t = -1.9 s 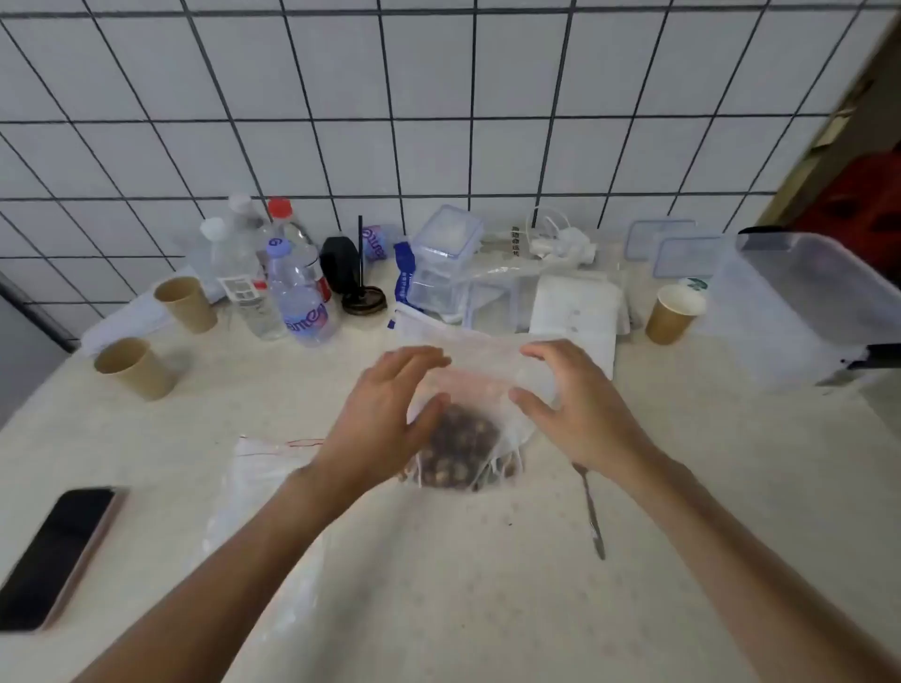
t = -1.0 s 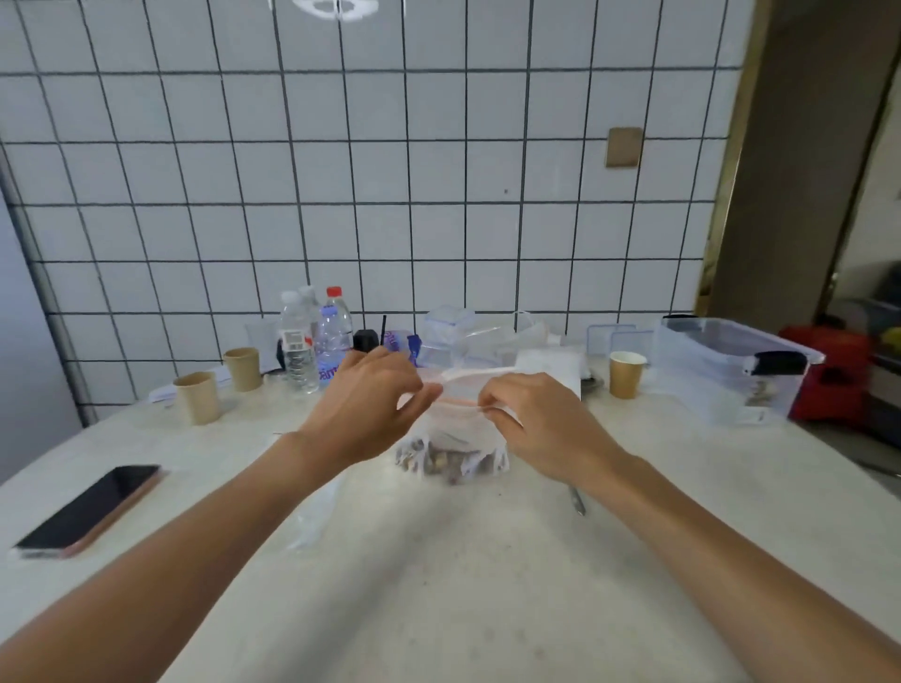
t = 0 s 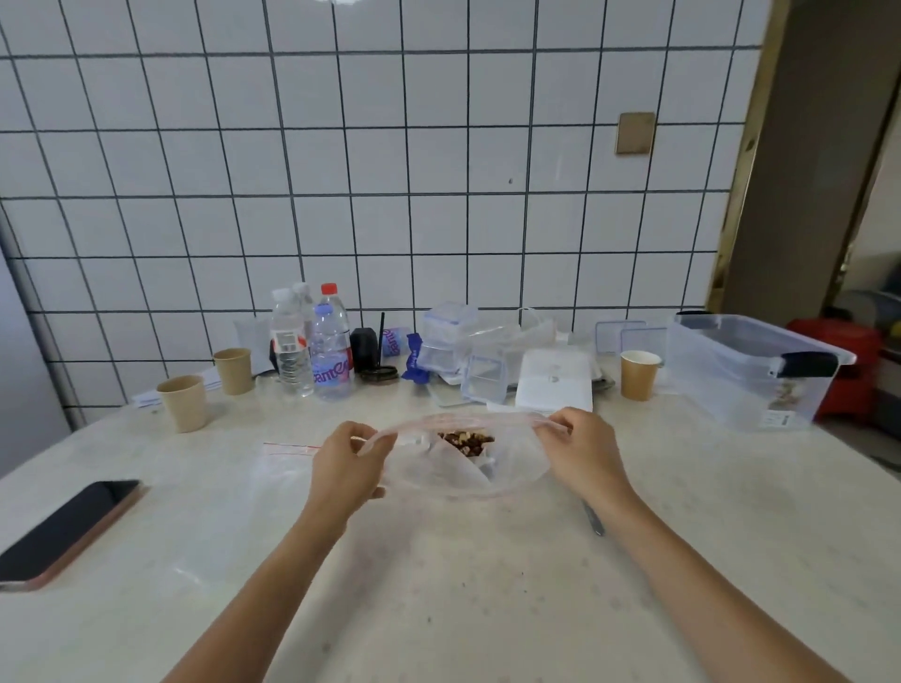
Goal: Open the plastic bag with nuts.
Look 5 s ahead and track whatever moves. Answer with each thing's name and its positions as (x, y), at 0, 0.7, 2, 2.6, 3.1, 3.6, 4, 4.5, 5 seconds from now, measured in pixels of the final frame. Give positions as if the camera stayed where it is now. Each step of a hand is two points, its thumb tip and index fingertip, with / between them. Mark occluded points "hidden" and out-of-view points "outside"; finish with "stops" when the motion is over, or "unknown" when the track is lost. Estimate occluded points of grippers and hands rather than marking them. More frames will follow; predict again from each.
plastic bag of mixed nuts: (462, 453) (460, 445) (459, 451) (462, 449) (461, 447) (459, 457) (456, 464) (454, 473) (458, 477)
left hand: (391, 428)/(379, 439) (392, 424)/(412, 419) (401, 434)/(369, 435) (392, 449)/(402, 448) (405, 439)/(426, 438) (399, 428)/(421, 439) (418, 434)/(394, 427) (405, 446)/(408, 464) (409, 450)/(427, 457)
right hand: (539, 418)/(545, 438) (518, 426)/(506, 415) (504, 441)/(526, 442) (535, 432)/(527, 443) (527, 428)/(512, 418) (510, 431)/(508, 440) (495, 415)/(508, 413) (482, 454)/(499, 440) (513, 429)/(504, 457)

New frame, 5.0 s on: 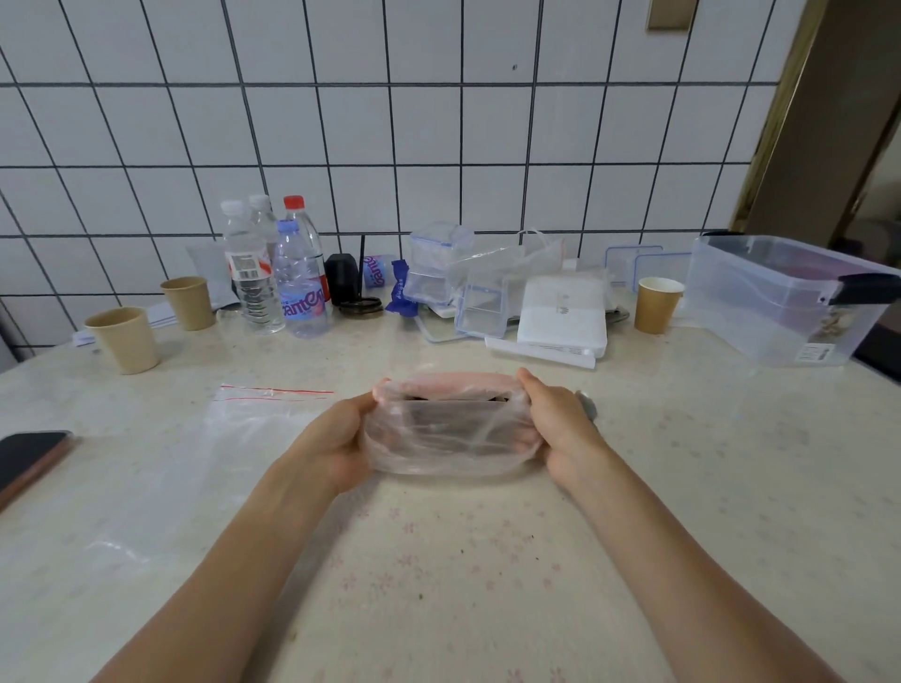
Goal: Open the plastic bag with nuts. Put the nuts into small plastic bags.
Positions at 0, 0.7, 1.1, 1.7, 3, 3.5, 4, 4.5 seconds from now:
plastic bag of mixed nuts: (453, 424) (456, 415) (451, 411) (454, 418) (448, 454) (453, 415) (457, 418) (440, 433)
small clear zip bag: (239, 453) (239, 453) (239, 453) (239, 453) (239, 453) (239, 453) (239, 453) (260, 471)
left hand: (394, 393)/(416, 401) (376, 394)/(377, 415) (406, 412)/(399, 423) (404, 382)/(413, 391) (436, 480)/(422, 411) (431, 440)/(414, 375) (405, 424)/(394, 391) (261, 441)/(249, 444)
right hand: (519, 368)/(507, 399) (518, 403)/(521, 422) (500, 398)/(495, 401) (520, 380)/(518, 388) (478, 482)/(484, 410) (473, 432)/(491, 374) (479, 399)/(481, 383) (401, 483)/(401, 482)

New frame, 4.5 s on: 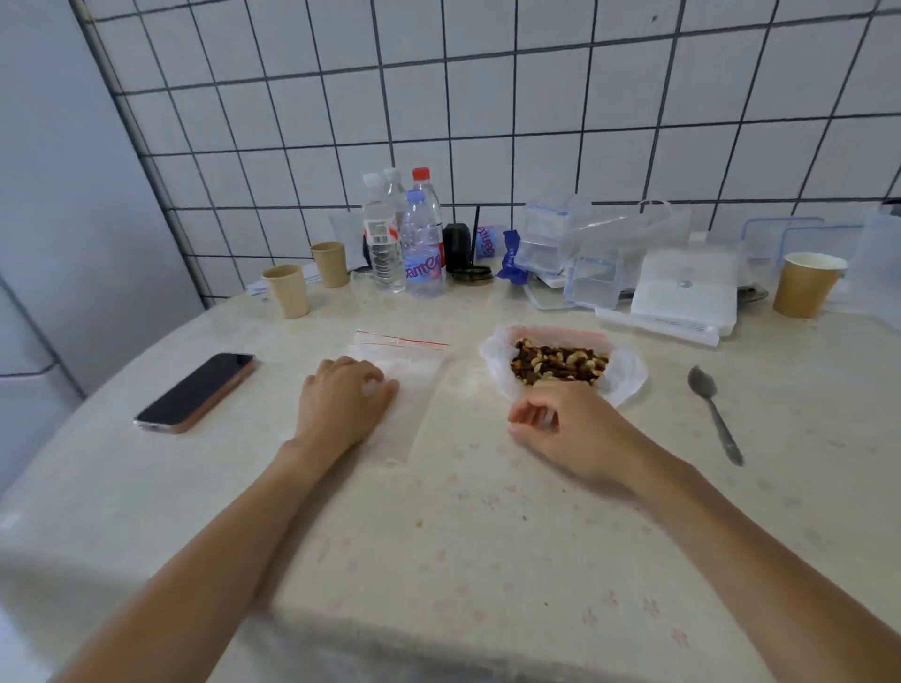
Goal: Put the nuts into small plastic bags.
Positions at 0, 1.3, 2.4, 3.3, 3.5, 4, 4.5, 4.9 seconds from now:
small clear zip bag: (394, 397) (552, 395) (558, 390) (560, 336) (552, 344) (559, 331) (569, 327) (570, 334)
left hand: (390, 378)/(380, 380) (531, 308)/(519, 352) (512, 340)/(522, 338) (547, 358)/(533, 340) (532, 352)/(524, 343) (517, 329)/(507, 335) (527, 331)/(544, 329) (525, 336)/(545, 334)
right hand: (509, 424)/(509, 424) (553, 329)/(546, 349) (607, 346)/(605, 341) (574, 343)/(575, 336) (578, 350)/(587, 340) (602, 344)/(608, 341) (609, 327)/(591, 327) (615, 329)/(605, 330)

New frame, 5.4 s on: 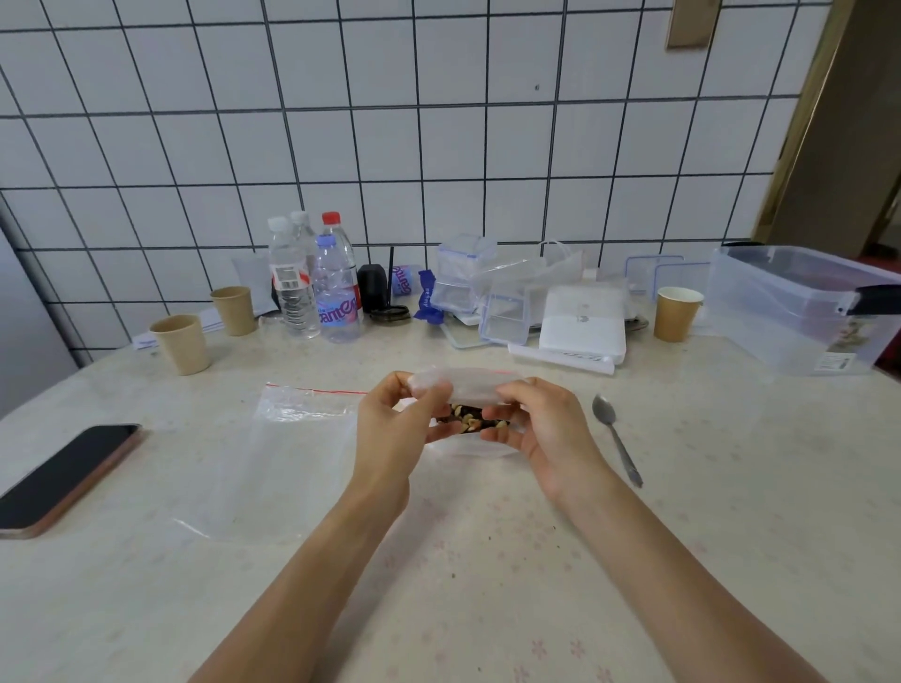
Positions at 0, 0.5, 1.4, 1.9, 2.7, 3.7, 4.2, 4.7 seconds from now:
small clear zip bag: (465, 387) (473, 385) (470, 392) (477, 387) (474, 406) (474, 481) (481, 484) (483, 487)
left hand: (446, 387)/(432, 397) (429, 391)/(422, 388) (466, 410)/(470, 396) (440, 401)/(440, 393) (423, 397)/(447, 399) (489, 501)/(454, 466) (477, 448)/(453, 442) (440, 391)/(426, 387)
right hand: (494, 393)/(488, 389) (519, 390)/(514, 379) (486, 402)/(480, 388) (514, 394)/(513, 387) (504, 398)/(511, 385) (482, 498)/(484, 468) (493, 463)/(497, 457) (611, 419)/(626, 427)

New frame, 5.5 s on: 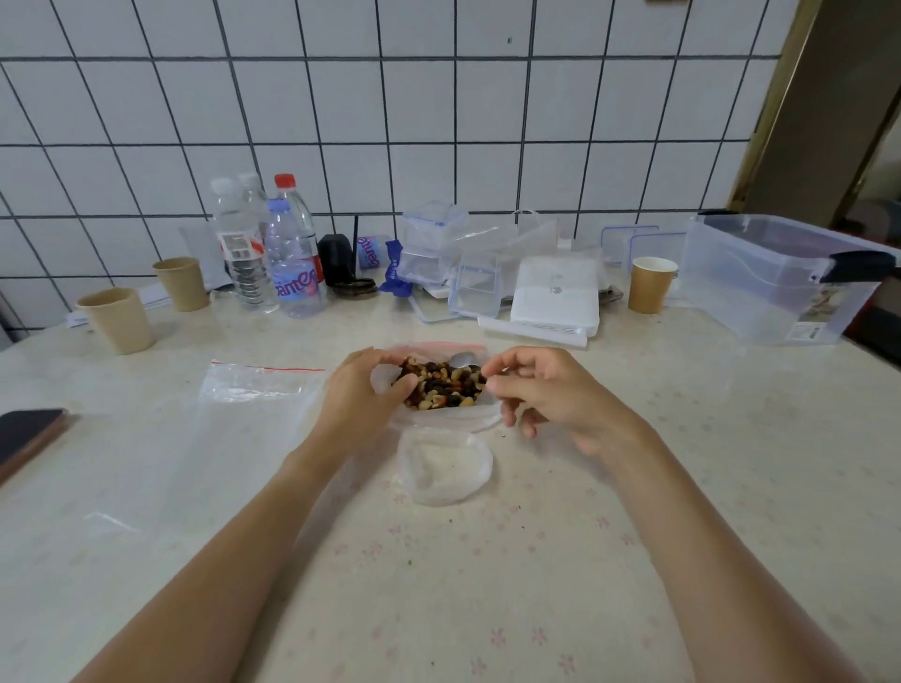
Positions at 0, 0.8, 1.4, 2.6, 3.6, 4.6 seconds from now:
metal spoon: (486, 366) (501, 358) (482, 370) (481, 396) (488, 363) (476, 381)
left hand: (410, 373)/(404, 360) (408, 386)/(403, 330) (406, 387)/(404, 338) (411, 438)/(409, 453) (391, 381)/(374, 402) (391, 375)/(378, 366)
right hand: (488, 386)/(485, 378) (529, 338)/(511, 353) (490, 354)/(479, 372) (504, 353)/(494, 383) (526, 322)/(507, 351) (515, 362)/(494, 376)

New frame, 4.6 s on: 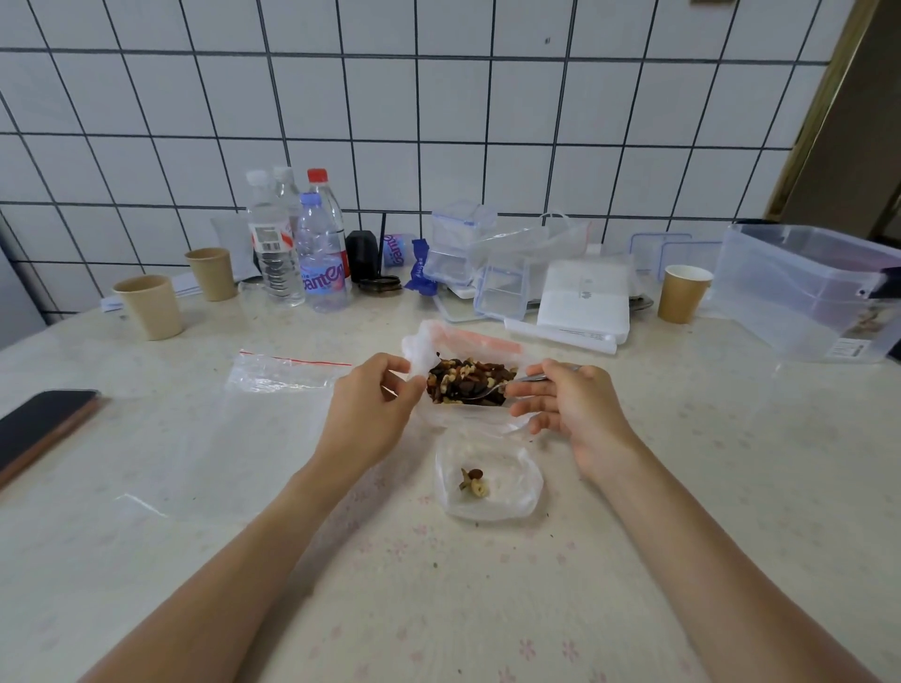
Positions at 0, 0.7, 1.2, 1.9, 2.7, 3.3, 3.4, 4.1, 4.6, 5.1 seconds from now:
small clear zip bag: (487, 477) (479, 477) (470, 456) (471, 448) stops
metal spoon: (512, 382) (519, 370) (501, 409) (522, 408) (535, 369) (510, 386) (508, 389) (514, 381) (524, 362) (530, 399)
left hand: (419, 373)/(405, 362) (467, 447)/(435, 436) (436, 431)/(433, 448) (444, 423)/(437, 437) (409, 366)/(383, 393) (424, 370)/(407, 352) (425, 372)/(409, 353) (418, 371)/(402, 357) (435, 376)/(408, 421) (449, 415)/(445, 427)
right hand: (546, 365)/(524, 379) (561, 344)/(541, 360) (522, 357)/(514, 393) (508, 360)/(517, 408) (566, 331)/(550, 363) (530, 370)/(512, 384) (528, 373)/(511, 386) (533, 368)/(515, 379) (557, 344)/(536, 359) (541, 345)/(537, 386)

